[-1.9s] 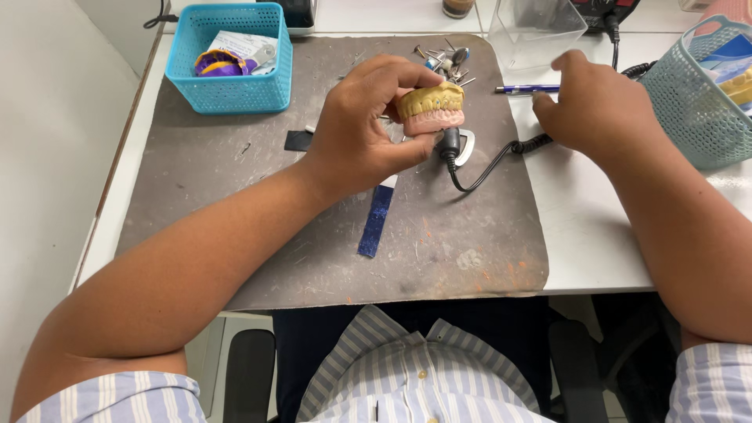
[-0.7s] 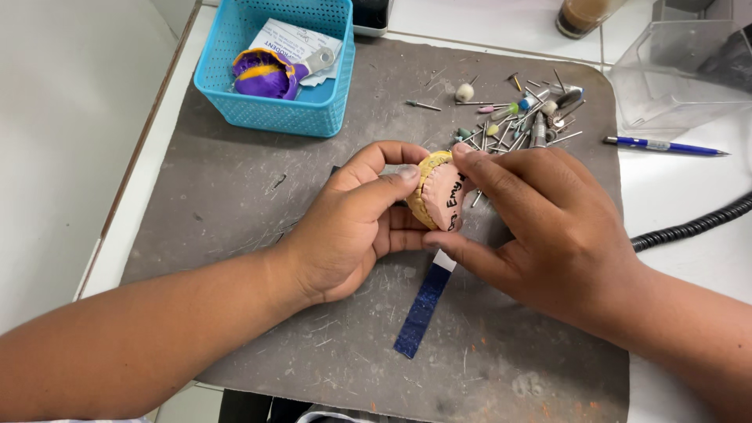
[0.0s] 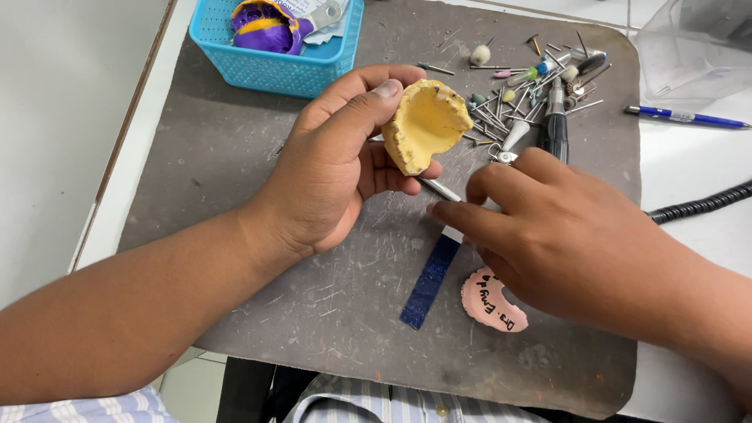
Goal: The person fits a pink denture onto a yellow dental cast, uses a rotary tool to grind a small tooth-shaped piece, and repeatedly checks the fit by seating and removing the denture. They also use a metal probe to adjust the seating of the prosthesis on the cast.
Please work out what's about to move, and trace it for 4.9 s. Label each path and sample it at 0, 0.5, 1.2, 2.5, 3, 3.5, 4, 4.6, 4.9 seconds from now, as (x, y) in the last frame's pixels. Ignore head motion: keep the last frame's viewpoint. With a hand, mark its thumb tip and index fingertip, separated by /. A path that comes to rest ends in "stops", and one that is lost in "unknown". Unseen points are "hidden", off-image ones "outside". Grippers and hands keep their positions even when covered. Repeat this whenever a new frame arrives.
yellow dental cast: (425, 125) (424, 135) (467, 204) (462, 174) (445, 145) (454, 180) (453, 189) stops
pink dental model with writing: (488, 302) (488, 302) (488, 302) (488, 302) (494, 311) (618, 109) (513, 221) (608, 172) (531, 218)
blue and red articulating paper strip: (432, 277) (541, 296) (478, 165) (524, 160) (506, 92) (548, 158) (495, 152) (533, 186) (510, 168)
left hand: (384, 94)/(422, 81) (391, 92)/(446, 88) (451, 156)/(492, 160) (434, 125)/(477, 123) (406, 99)/(459, 88) (427, 145)/(474, 125) (427, 168)/(474, 136) (420, 180)/(470, 145) (425, 193)/(468, 145)
right hand: (481, 262)/(443, 222) (542, 218)/(537, 201) (514, 173)/(505, 149) (509, 185)/(540, 124) (532, 347)/(489, 283) (638, 170)/(607, 66) (493, 274)/(569, 149) (650, 228)/(600, 118) (518, 282)/(577, 146)

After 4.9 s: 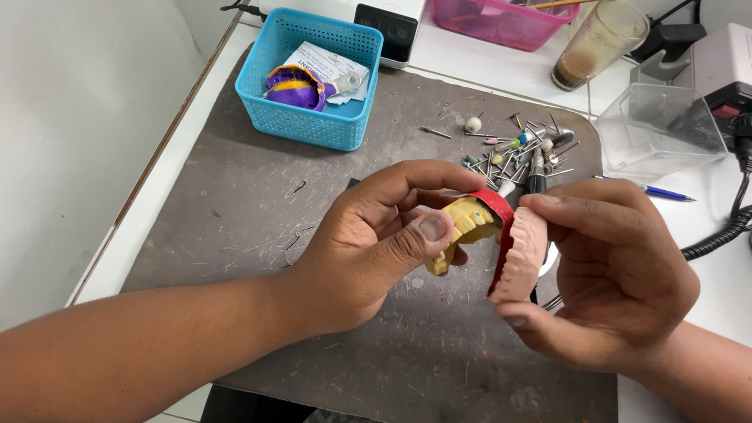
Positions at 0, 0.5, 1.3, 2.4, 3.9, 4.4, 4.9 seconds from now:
yellow dental cast: (466, 227) (475, 236) (485, 235) (488, 242) (507, 296) (507, 299) (485, 294)
pink dental model with writing: (521, 255) (513, 257) (499, 273) (496, 280) (500, 337) (496, 336) (474, 324)
blue and red articulating paper strip: (503, 214) (503, 208) (548, 230) (554, 245) (557, 346) (553, 343) (531, 311)
left hand: (442, 226)/(473, 192) (450, 248)/(466, 178) (457, 264)/(473, 209) (464, 281)/(481, 233) (495, 347)/(540, 286) (492, 354)/(526, 279) (473, 331)/(493, 258)
right hand: (513, 307)/(555, 198) (470, 292)/(568, 239) (458, 304)/(547, 256) (467, 306)/(529, 273) (504, 330)/(533, 254) (500, 338)/(526, 255) (481, 308)/(500, 242)

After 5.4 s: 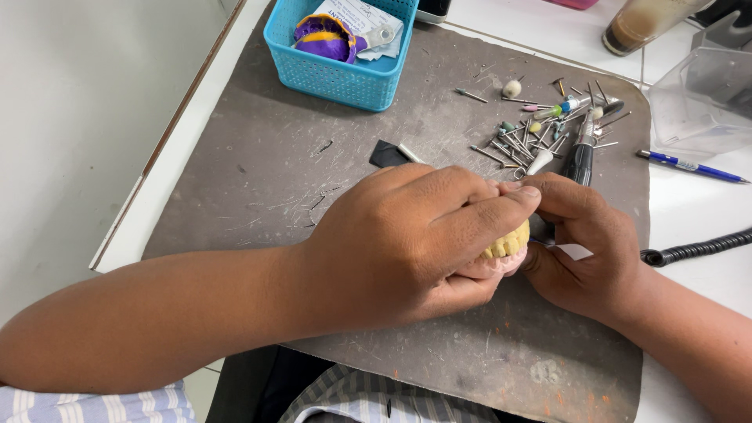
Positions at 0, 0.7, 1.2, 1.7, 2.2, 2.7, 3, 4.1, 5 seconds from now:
yellow dental cast: (506, 241) (499, 244) (510, 232) (530, 252) (457, 200) (472, 197) (469, 159) (465, 155) (503, 229)
pink dental model with writing: (496, 266) (484, 267) (503, 255) (490, 261) (477, 179) (482, 179) (483, 160) (490, 220) (494, 214)
blue and red articulating paper strip: (544, 243) (554, 246) (563, 248) (552, 318) (512, 190) (533, 183) (535, 119) (502, 211) (502, 211)
left hand: (498, 268)/(536, 195) (483, 257)/(524, 199) (503, 271)/(552, 188) (528, 312)/(574, 245) (509, 261)/(484, 187) (516, 247)/(509, 152) (471, 133)/(497, 117) (458, 114)/(468, 111) (504, 168)/(515, 188)
right hand: (502, 243)/(529, 186) (496, 230)/(493, 188) (512, 237)/(522, 181) (572, 280)/(604, 234) (481, 293)/(572, 244) (493, 256)/(548, 199) (512, 224)/(566, 140) (520, 235)/(546, 167) (541, 222)/(562, 191)

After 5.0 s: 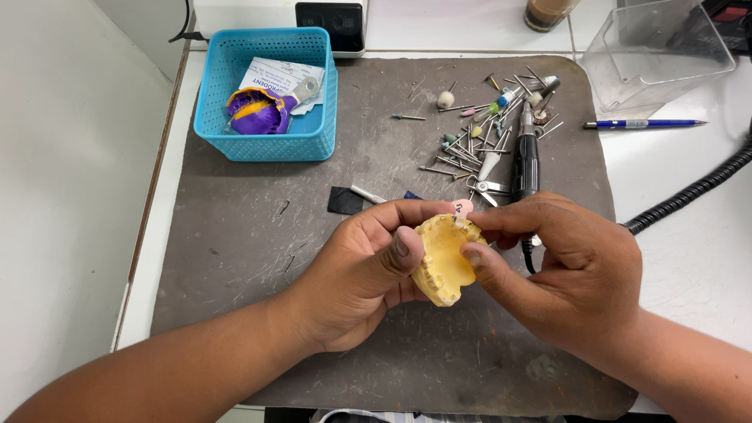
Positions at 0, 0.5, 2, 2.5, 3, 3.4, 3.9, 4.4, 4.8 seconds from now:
yellow dental cast: (448, 256) (447, 266) (392, 265) stops
small tooth crown: (461, 223) (467, 238) (472, 292) (455, 272) (447, 272) (439, 274) (447, 312) (449, 320) (450, 322)
black corded rotary handpiece: (528, 162) (528, 162) (528, 162) (528, 162) (584, 157) (543, 252) (507, 302) (494, 308) (493, 307)
left hand: (407, 230)/(450, 216) (427, 256)/(450, 225) (457, 308)/(464, 294) (443, 290)/(446, 281) (436, 289)/(439, 282) (434, 297)/(422, 292) (450, 341)/(422, 331) (453, 346)/(423, 343) (455, 347)/(426, 344)
right hand: (470, 250)/(482, 217) (462, 253)/(477, 224) (471, 305)/(493, 288) (524, 195)/(570, 181) (580, 180)/(569, 145) (508, 269)/(505, 226) (447, 344)/(511, 301) (446, 352)/(501, 306) (445, 357)/(500, 308)

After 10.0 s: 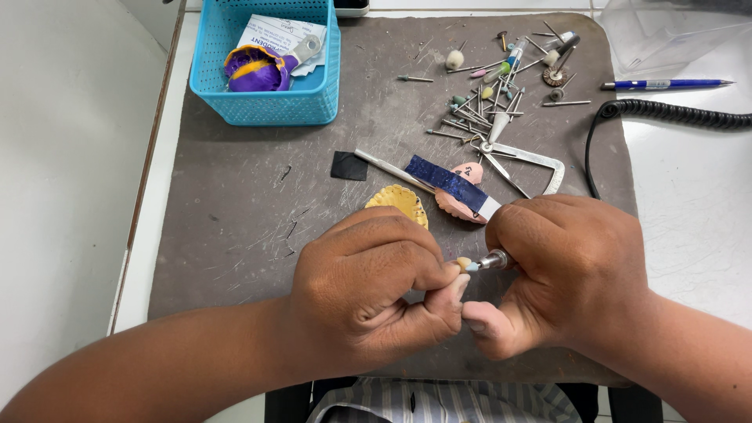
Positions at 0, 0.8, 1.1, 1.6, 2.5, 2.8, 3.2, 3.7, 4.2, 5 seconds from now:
small tooth crown: (463, 264) (459, 264) (459, 263) (458, 266) (458, 268) (461, 246) (469, 242) (458, 283) (459, 289) (459, 290)
black corded rotary handpiece: (501, 258) (499, 257) (498, 258) (499, 259) (499, 261) (537, 214) (575, 230) (505, 273) (499, 279) (497, 281)
left hand: (460, 289)/(437, 288) (459, 286)/(433, 292) (457, 286)/(433, 288) (458, 288)/(434, 290) (463, 290)/(439, 292) (454, 266)/(433, 273) (464, 265)/(441, 260) (483, 306)/(447, 296) (484, 318)/(449, 304) (487, 323)/(453, 306)
right hand: (449, 308)/(509, 257) (449, 308)/(508, 257) (448, 306)/(510, 257) (447, 309)/(508, 255) (450, 314)/(511, 259) (506, 238)/(539, 227) (516, 253)/(560, 237) (450, 314)/(502, 271) (450, 320)/(497, 281) (450, 326)/(499, 284)

